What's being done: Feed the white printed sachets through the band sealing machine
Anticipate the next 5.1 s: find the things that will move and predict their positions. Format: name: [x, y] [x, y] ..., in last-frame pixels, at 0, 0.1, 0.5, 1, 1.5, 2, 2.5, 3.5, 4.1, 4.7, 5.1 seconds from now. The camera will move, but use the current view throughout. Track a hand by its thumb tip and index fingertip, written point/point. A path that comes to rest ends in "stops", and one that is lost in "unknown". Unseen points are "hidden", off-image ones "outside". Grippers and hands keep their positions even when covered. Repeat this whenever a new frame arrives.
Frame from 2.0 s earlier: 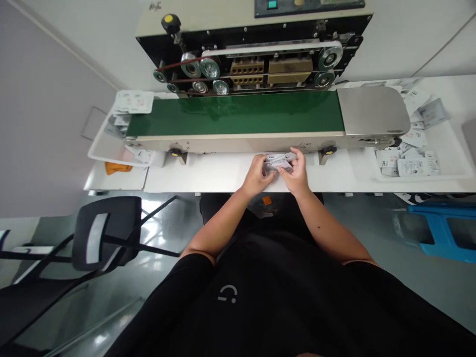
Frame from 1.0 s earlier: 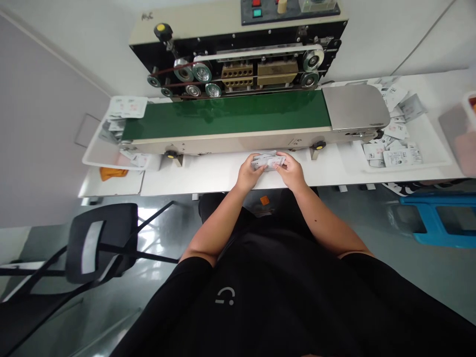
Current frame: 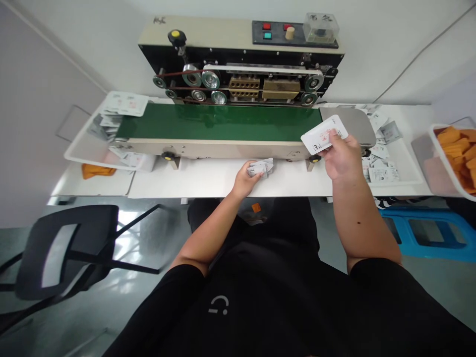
white printed sachet: [324, 134] [326, 134] [334, 105] [326, 100] [296, 101] [145, 103] stops
white printed sachet: hidden hidden hidden hidden hidden hidden [278, 170] [310, 100] [157, 99] stops
white printed sachet: hidden hidden hidden hidden hidden hidden hidden hidden hidden [275, 170] [325, 125]
right hand: [328, 130]/[328, 133] [329, 128]/[334, 128] [339, 115]/[344, 105] [332, 113]/[336, 105] [297, 103]/[303, 107] [281, 172]/[283, 165] [273, 177]/[274, 172] [322, 108]/[323, 105] [298, 160]/[298, 159] [280, 173]/[279, 173] [335, 132]/[336, 131]

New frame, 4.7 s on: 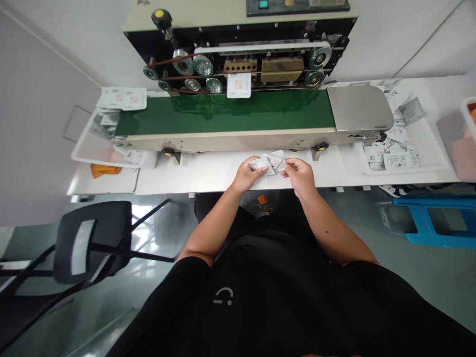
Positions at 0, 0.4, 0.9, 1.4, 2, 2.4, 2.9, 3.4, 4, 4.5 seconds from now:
white printed sachet: [277, 162] [330, 108] [336, 78] [303, 81] [264, 82] [264, 82] [264, 82] [264, 82] [264, 82] hidden
white printed sachet: hidden hidden hidden hidden hidden [275, 163] [317, 116] [302, 100] [285, 82] [285, 82]
right hand: [283, 164]/[282, 164] [343, 116]/[344, 114] [346, 89]/[347, 83] [314, 86]/[314, 81] [291, 159]/[290, 153] [278, 171]/[279, 173] [322, 129]/[324, 133] unknown

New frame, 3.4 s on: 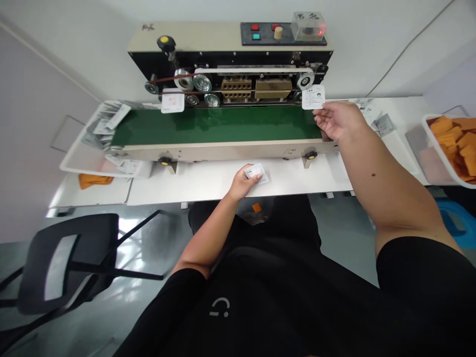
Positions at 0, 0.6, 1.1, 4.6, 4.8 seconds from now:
white printed sachet: [292, 115] [277, 100] [277, 100] hidden hidden
white printed sachet: hidden hidden [264, 168] [186, 102] [186, 102]

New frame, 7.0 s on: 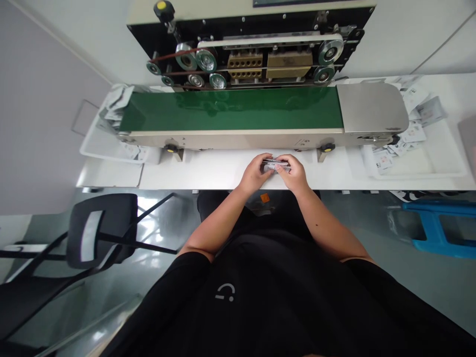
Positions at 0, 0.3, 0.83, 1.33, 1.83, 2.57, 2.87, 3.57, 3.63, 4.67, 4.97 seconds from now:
white printed sachet: hidden hidden hidden [311, 146] [352, 78] [305, 75] [238, 81] stops
white printed sachet: hidden hidden hidden hidden hidden hidden hidden hidden hidden [334, 135] [357, 78]
right hand: [277, 166]/[277, 162] [276, 168]/[276, 162] [280, 167]/[283, 164] [309, 155]/[309, 146] [355, 91]/[355, 84] [318, 69]/[321, 80] unknown

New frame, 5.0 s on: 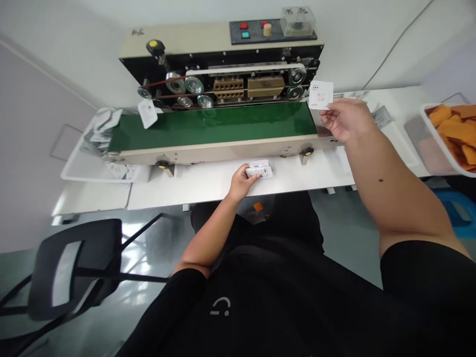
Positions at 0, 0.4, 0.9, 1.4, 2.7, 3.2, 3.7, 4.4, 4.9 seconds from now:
stack of white printed sachets: [259, 169] [259, 171] [259, 171] [263, 174] [262, 172] [261, 173] [262, 173] [267, 173] [257, 169]
white printed sachet: [321, 95] [295, 94] [268, 96] [268, 96] [268, 96] [268, 96] hidden hidden hidden
white printed sachet: hidden hidden hidden hidden [327, 131] [320, 91] [285, 95] [246, 99] [246, 99]
right hand: [326, 108]/[327, 104] [301, 100]/[304, 100] [294, 159]/[291, 157] [275, 172]/[272, 171] [313, 145]/[318, 143] [326, 102]/[326, 106] [297, 93]/[295, 103] [276, 175]/[275, 172] [283, 165]/[281, 164]

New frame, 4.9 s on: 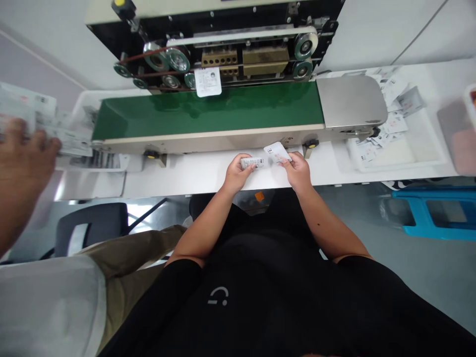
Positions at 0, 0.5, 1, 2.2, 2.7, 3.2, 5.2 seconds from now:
white printed sachet: [277, 154] [343, 78] hidden [231, 80] [231, 80] [231, 80] hidden
white printed sachet: hidden hidden hidden [260, 166] [261, 167] [333, 92] [208, 82]
left hand: [255, 165]/[250, 161] [255, 167]/[250, 162] [254, 168]/[251, 163] [255, 167]/[252, 162] [263, 180]/[262, 176] [256, 179]/[257, 164] [256, 173]/[257, 165]
right hand: [282, 160]/[281, 158] [347, 95]/[348, 94] unknown

